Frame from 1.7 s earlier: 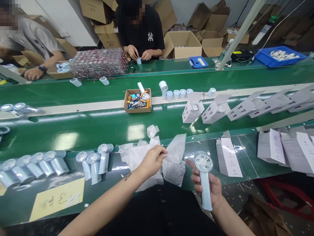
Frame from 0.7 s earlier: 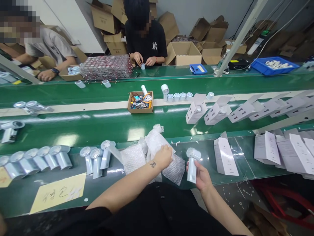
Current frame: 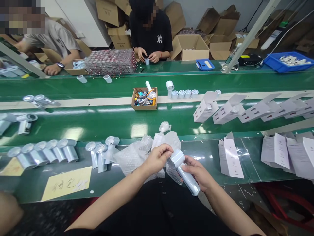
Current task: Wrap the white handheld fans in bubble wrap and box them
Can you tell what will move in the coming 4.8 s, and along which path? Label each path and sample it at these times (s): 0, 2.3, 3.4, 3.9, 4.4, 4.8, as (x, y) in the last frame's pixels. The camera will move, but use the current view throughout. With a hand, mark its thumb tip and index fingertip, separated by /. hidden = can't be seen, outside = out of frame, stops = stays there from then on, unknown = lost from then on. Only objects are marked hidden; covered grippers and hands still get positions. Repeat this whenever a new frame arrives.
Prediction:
white handheld fan: (184, 170) (187, 151) (197, 151) stops
white handheld fan: (111, 148) (111, 148) (130, 138) (161, 148) (193, 174) (189, 172)
bubble wrap bag: (169, 144) (185, 150) (197, 151) stops
crumpled plastic scrap: (165, 127) (165, 127) (173, 127) hidden hidden hidden
left hand: (170, 153)/(169, 154) (128, 170)/(137, 160) (129, 140)/(129, 147) (157, 152)/(158, 159) unknown
right hand: (182, 167)/(179, 158) (172, 154)/(174, 145) (180, 133)/(179, 133) unknown

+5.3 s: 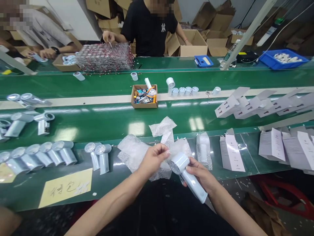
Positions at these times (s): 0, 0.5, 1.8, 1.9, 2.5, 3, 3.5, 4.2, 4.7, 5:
white handheld fan: (189, 176) (191, 178) (189, 173) (189, 177) (199, 167) (196, 143) (199, 146) stops
white handheld fan: hidden hidden (98, 182) (98, 182) (98, 182) (105, 177) (174, 133) (207, 122) (200, 155) (189, 171)
bubble wrap bag: (180, 149) (180, 153) (185, 153) (183, 156) (198, 166) (196, 143) (199, 146) stops
bubble wrap bag: (163, 127) (163, 127) (163, 127) (163, 127) (163, 127) (163, 127) (163, 127) (184, 124) (171, 131) (176, 141)
left hand: (170, 153)/(167, 154) (175, 153)/(174, 155) (177, 167)/(179, 171) (184, 170)/(184, 175) (184, 177)/(186, 183) (114, 176)/(108, 185) (171, 139)/(167, 148) (187, 125)/(186, 125) (176, 133)/(174, 133) (179, 143)/(176, 143)

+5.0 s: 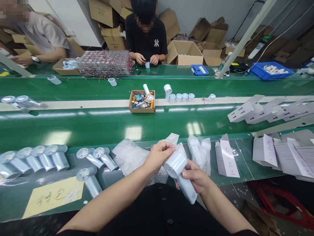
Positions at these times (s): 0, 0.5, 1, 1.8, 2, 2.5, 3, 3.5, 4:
white handheld fan: (182, 176) (183, 186) (186, 181) (194, 180) (222, 152) (214, 153) stops
white handheld fan: (90, 181) (90, 181) (90, 181) (90, 181) (90, 181) (82, 189) (154, 162) (149, 164) (165, 176)
bubble wrap bag: (173, 147) (168, 153) (173, 154) (192, 175) (222, 151) (215, 152) stops
bubble wrap bag: (129, 155) (129, 155) (129, 155) (129, 155) (129, 155) (129, 155) (133, 161) (143, 154) (143, 149)
left hand: (175, 148)/(172, 149) (166, 177)/(175, 175) (171, 170)/(174, 171) (189, 195)/(198, 201) (108, 166)/(112, 170) (93, 190)/(99, 196) (122, 141)/(119, 142) (140, 159)/(145, 161) (149, 158)/(151, 148)
right hand: (184, 175)/(177, 164) (179, 175)/(180, 165) (184, 169)/(188, 168) (193, 173)/(189, 166) (213, 156)/(216, 151) (203, 151)/(207, 148) (156, 155)/(156, 155) (149, 162)/(147, 156) (159, 177)/(160, 165)

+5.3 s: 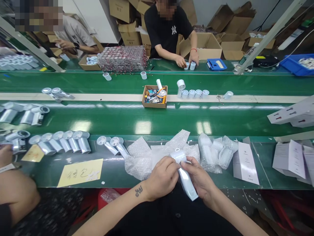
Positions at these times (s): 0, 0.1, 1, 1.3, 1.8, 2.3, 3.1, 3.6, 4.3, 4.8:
white handheld fan: (184, 173) (185, 173) (182, 177) (184, 174) (185, 172) (177, 178) (174, 179) (191, 170) (203, 147) (195, 151)
bubble wrap bag: (164, 154) (166, 154) (171, 160) (172, 158) (181, 157) (173, 158) (167, 163) (193, 156) (203, 146) (195, 152)
bubble wrap bag: hidden hidden hidden hidden hidden hidden hidden hidden (173, 146) (144, 147)
bubble wrap bag: hidden hidden hidden hidden (98, 196) (98, 196) (131, 182) (169, 174) hidden hidden
left hand: (175, 166)/(180, 167) (174, 164)/(179, 164) (176, 150)/(179, 152) (156, 148)/(160, 149) (99, 179)/(95, 181) (136, 164)/(139, 157) (135, 179)/(132, 181) (184, 159)/(184, 164) (185, 169)/(189, 168) (157, 145)/(161, 142)
right hand: (181, 161)/(183, 158) (183, 159)/(185, 163) (181, 164)/(183, 161) (183, 160)/(185, 161) (183, 163)/(185, 164) (174, 162)/(178, 163) (177, 169)/(178, 172) (207, 165)/(205, 170) (200, 156)/(209, 145) (179, 158)/(179, 153)

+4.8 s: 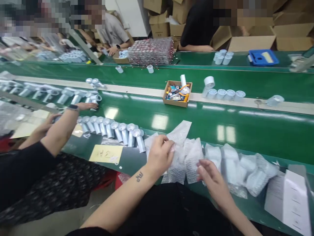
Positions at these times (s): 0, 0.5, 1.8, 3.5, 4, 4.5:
white handheld fan: (140, 140) (138, 138) (172, 188) (201, 158) stops
white handheld fan: (132, 134) (132, 134) (132, 134) (130, 132) (186, 147) (180, 166)
bubble wrap bag: (159, 147) (114, 159) (164, 166) (200, 161) (200, 159) (201, 158)
left hand: (173, 148)/(177, 145) (108, 154)/(110, 156) (165, 158)/(166, 162) (135, 136)/(131, 139) (175, 143)/(176, 148) (173, 133)/(174, 136)
right hand: (196, 169)/(196, 162) (130, 142)/(137, 135) (165, 208)/(175, 162) (196, 164)/(208, 154) (187, 140)/(184, 142) (181, 166)/(179, 155)

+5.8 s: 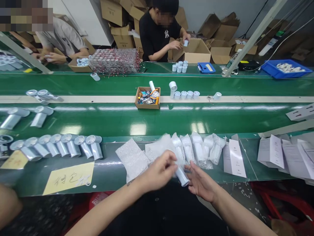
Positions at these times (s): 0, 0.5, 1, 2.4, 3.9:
white handheld fan: (179, 172) (178, 177) (177, 141) (182, 143) hidden
white handheld fan: (95, 146) (95, 146) (101, 148) (158, 173) (212, 132)
bubble wrap bag: (166, 149) (182, 173) (183, 142) (182, 143) hidden
bubble wrap bag: (132, 157) (132, 157) (132, 157) (138, 146) (219, 128)
white product box: (235, 157) (235, 157) (235, 157) (235, 157) (247, 151)
left hand: (179, 170)/(177, 166) (166, 168)/(166, 167) (104, 146)/(102, 153) (137, 156)/(140, 155) (216, 119)/(205, 121)
right hand: (186, 164)/(182, 170) (180, 165)/(180, 156) (180, 141)/(185, 137) (145, 168)/(149, 155) (248, 162)/(252, 143)

